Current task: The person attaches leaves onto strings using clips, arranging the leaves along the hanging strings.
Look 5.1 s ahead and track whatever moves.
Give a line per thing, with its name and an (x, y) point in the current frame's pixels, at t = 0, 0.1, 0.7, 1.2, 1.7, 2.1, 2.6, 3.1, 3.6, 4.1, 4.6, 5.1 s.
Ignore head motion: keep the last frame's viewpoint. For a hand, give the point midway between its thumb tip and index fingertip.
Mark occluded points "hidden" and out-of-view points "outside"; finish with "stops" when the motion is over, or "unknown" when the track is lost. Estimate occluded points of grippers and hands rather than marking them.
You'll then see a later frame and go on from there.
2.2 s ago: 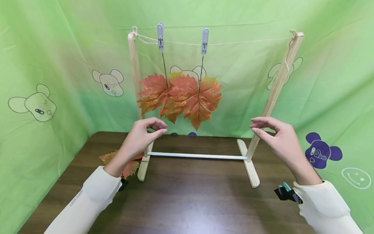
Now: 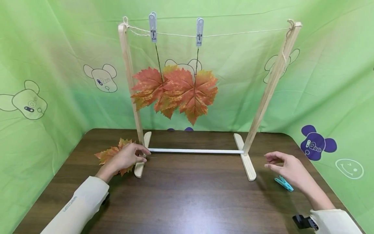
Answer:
orange maple leaf: (117, 158) (117, 158) (117, 158) (117, 158) (116, 160) (115, 162) (115, 164) (115, 164) (116, 167) (120, 171) (122, 174) (127, 171)
turquoise clothespin: (284, 183) (284, 183) (284, 183) (284, 183) (284, 183) (284, 181) (282, 179) (279, 175) (276, 172) (272, 168) (269, 162) (266, 157)
left hand: (158, 158) (159, 159) (158, 159) (157, 160) (156, 160) (157, 160) (157, 160) (158, 160) (157, 160) (157, 160) (161, 158) (170, 156)
right hand: (274, 162) (275, 164) (282, 169) (286, 172) (287, 173) (287, 176) (288, 177) (287, 175) (283, 171) (280, 168) (276, 163) (273, 157)

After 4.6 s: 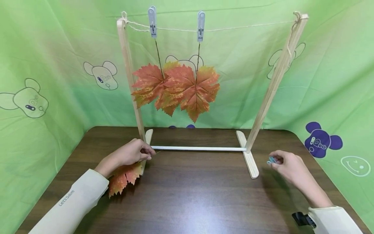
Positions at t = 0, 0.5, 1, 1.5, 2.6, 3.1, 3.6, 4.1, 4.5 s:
orange maple leaf: (123, 172) (129, 170) (139, 167) (151, 167) (186, 164) (205, 160) (218, 153) (228, 143) (235, 133)
turquoise clothespin: (273, 161) (269, 155) (266, 150) (262, 145) (252, 129) (252, 117) (257, 106) (261, 92) (265, 78)
left hand: (162, 156) (172, 154) (179, 147) (189, 145) (216, 135) (231, 128) (244, 118) (253, 105) (258, 93)
right hand: (279, 161) (276, 155) (271, 150) (268, 144) (258, 128) (259, 116) (265, 101) (269, 87) (273, 74)

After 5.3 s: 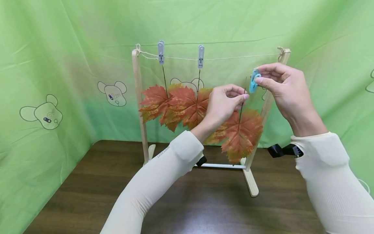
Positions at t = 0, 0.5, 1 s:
orange maple leaf: (238, 133) (240, 124) (241, 119)
turquoise clothespin: (254, 81) (255, 69) (257, 57)
left hand: (257, 95) (257, 87) (258, 83)
right hand: (264, 75) (265, 62) (268, 50)

